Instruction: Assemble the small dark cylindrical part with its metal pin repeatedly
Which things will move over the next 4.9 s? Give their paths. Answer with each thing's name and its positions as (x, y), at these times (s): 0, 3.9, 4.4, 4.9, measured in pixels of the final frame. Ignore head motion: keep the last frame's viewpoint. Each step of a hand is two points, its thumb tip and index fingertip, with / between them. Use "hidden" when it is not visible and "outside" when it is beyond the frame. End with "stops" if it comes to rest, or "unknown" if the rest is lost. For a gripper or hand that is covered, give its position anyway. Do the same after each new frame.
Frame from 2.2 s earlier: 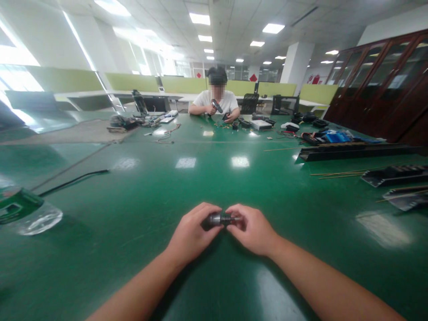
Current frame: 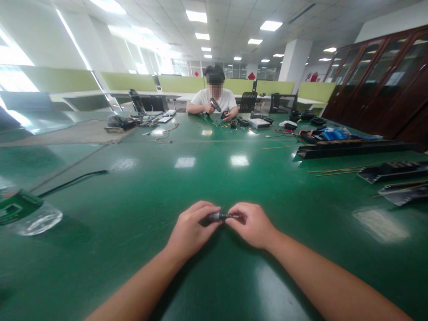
small dark cylindrical part with metal pin: (217, 217) hidden hidden (125, 243)
right hand: (228, 221)/(228, 221) (217, 254)/(218, 245) stops

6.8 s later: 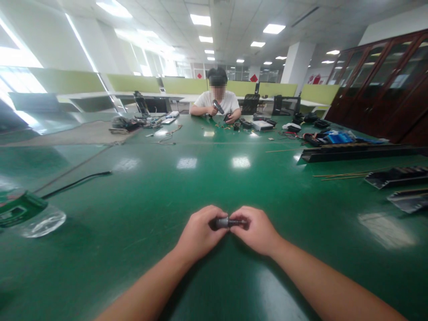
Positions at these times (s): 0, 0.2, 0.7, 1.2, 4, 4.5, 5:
small dark cylindrical part with metal pin: (225, 223) (224, 223) (223, 224) (221, 221) outside stops
right hand: (234, 227)/(230, 224) (233, 228)/(229, 223) (233, 228)/(231, 226) (234, 228)/(236, 225) (237, 218)/(241, 219) stops

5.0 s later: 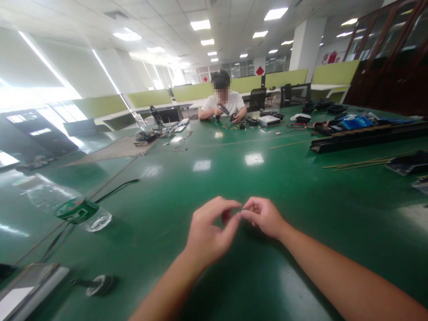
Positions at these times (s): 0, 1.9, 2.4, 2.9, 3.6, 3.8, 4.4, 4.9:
small dark cylindrical part with metal pin: (97, 285) hidden (230, 212) stops
right hand: (240, 214)/(244, 214) (237, 225)/(237, 225) (241, 222)/(237, 210) (243, 221)/(237, 209) (241, 221)/(237, 215) (240, 220)/(238, 217) (240, 220)/(241, 218) (240, 219)/(242, 217)

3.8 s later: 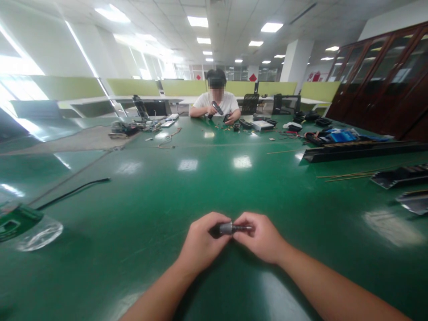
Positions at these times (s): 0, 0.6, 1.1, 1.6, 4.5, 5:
right hand: (236, 235)/(234, 231) (236, 234)/(238, 232) (237, 233)/(239, 231) (238, 230)/(241, 228) (229, 240)/(231, 239) (230, 240)/(231, 239)

